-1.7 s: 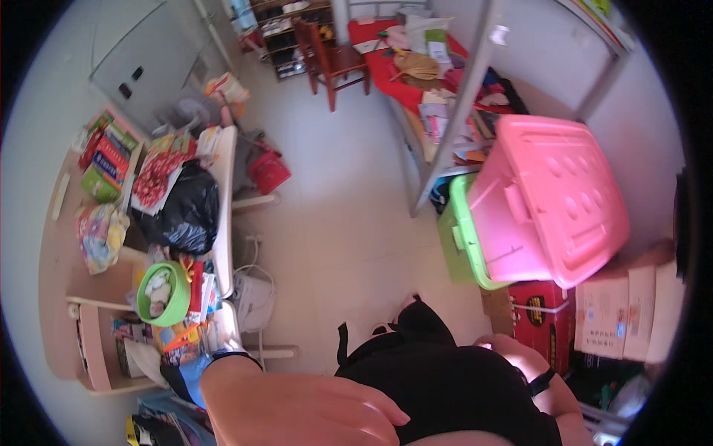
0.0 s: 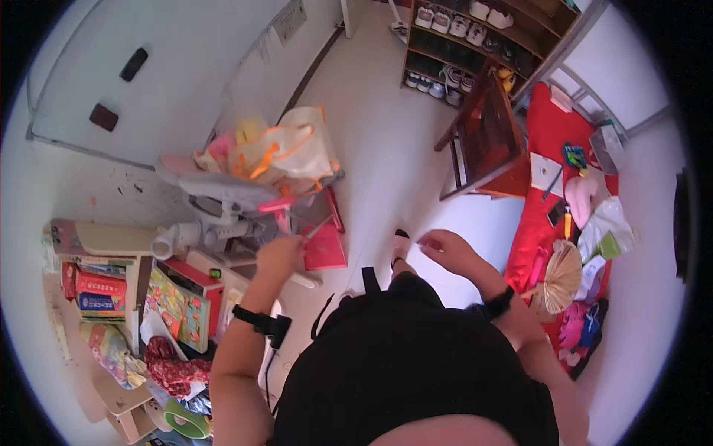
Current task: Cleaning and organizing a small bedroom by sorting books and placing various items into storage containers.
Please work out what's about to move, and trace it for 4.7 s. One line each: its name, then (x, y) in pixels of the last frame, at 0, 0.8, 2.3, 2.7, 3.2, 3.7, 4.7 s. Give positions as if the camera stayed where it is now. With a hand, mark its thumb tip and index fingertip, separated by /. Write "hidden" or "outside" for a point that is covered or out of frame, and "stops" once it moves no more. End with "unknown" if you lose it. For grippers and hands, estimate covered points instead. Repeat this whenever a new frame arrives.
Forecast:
red long-handled dustpan: (323, 248) (319, 246) (311, 102) (310, 85) (301, 75) (319, 97) (319, 97)
red broom with metal shaft: (332, 209) (392, 197) (415, 83) (364, 53) (325, 51) (314, 48) (314, 48)
left hand: (295, 249)/(293, 244) (293, 209)/(283, 205) (267, 75)/(268, 78) (253, 65)/(254, 69) (263, 45)/(269, 53) (289, 152)/(288, 153) (301, 149)/(297, 152)
right hand: (423, 252)/(420, 240) (432, 171)/(430, 167) (438, 45)/(437, 43) (374, 10)/(374, 11) (296, 11)/(305, 11) (307, 38)/(310, 32) (376, 95)/(375, 95)

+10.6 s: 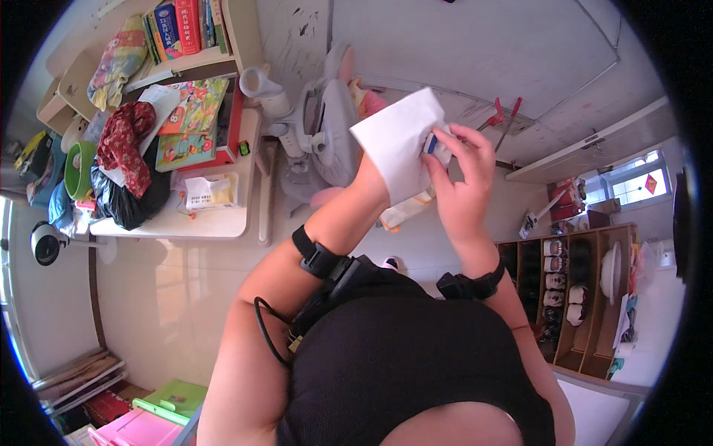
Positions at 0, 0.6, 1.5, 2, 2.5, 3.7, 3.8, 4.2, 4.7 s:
small blue and white eraser: (431, 144) (441, 145) (456, 166) (454, 165) (443, 159) hidden hidden (452, 160) (447, 155)
white tissue sheet: (399, 140) (405, 143) (421, 153) (421, 150) (424, 166) (424, 192) (424, 185) (445, 144) (461, 149)
left hand: (434, 146)/(434, 119) (428, 130)/(441, 126) (439, 138)/(450, 128) (444, 151)/(452, 140) (440, 165)/(448, 149) (426, 167)/(431, 160) (418, 156)/(418, 151) (445, 164)/(443, 147) (442, 166)/(444, 144)
right hand: (427, 157)/(438, 131) (432, 156)/(448, 132) (446, 168)/(464, 146) (444, 170)/(460, 149) (484, 157)/(464, 129) (447, 171)/(451, 175) (452, 167)/(456, 172) (467, 155)/(464, 161) (469, 160)/(468, 167)

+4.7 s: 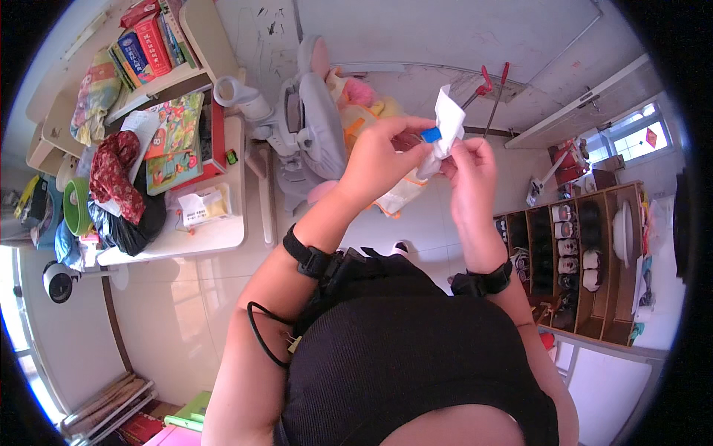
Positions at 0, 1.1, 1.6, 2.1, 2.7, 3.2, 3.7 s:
small blue and white eraser: (431, 135) (416, 125) (424, 130) (428, 134) (425, 139) (422, 143) (409, 148)
white tissue sheet: (447, 126) (420, 151) (424, 148) (438, 127) (420, 131) (430, 154) (432, 158)
left hand: (427, 147)/(427, 123) (419, 138)/(414, 118) (420, 145)/(418, 121) (424, 148)/(421, 129) (408, 129)/(423, 128) (407, 138)/(422, 143) (402, 142)/(415, 143)
right hand: (457, 137)/(456, 144) (441, 128)/(433, 123) (448, 130)/(439, 124) (457, 123)/(450, 120) (437, 131)/(437, 117) (436, 135)/(426, 125) (438, 127)/(427, 121)

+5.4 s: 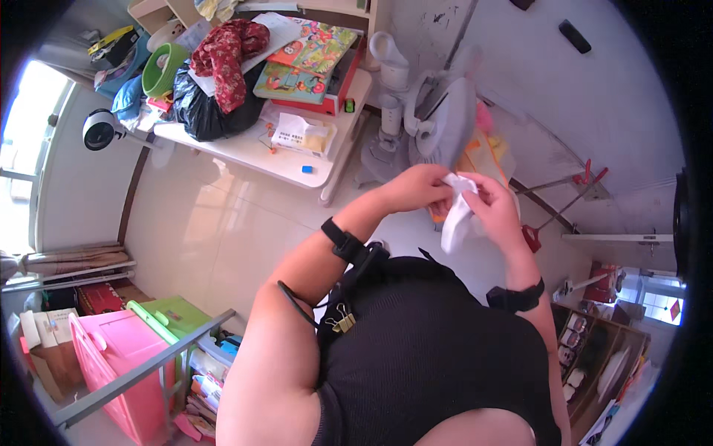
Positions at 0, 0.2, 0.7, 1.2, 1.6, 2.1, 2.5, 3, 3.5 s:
white tissue sheet: (458, 210) (356, 152) (291, 166) (258, 149) (279, 134) hidden hidden hidden hidden
left hand: (458, 196)/(463, 185) (336, 151)/(341, 145) (281, 160)/(268, 157) (254, 165)/(248, 167) (295, 133)/(280, 139) (563, 101)/(559, 89) (610, 170)/(604, 170) (576, 185)/(569, 188) (611, 250)/(608, 250)
right hand: (466, 191)/(463, 175) (504, 214)/(499, 209) (495, 278)/(491, 279) (489, 316)/(486, 319) (496, 330)/(492, 335) (539, 315)/(532, 317) (571, 286)/(565, 288) (569, 292)/(567, 293) (582, 309)/(579, 310)

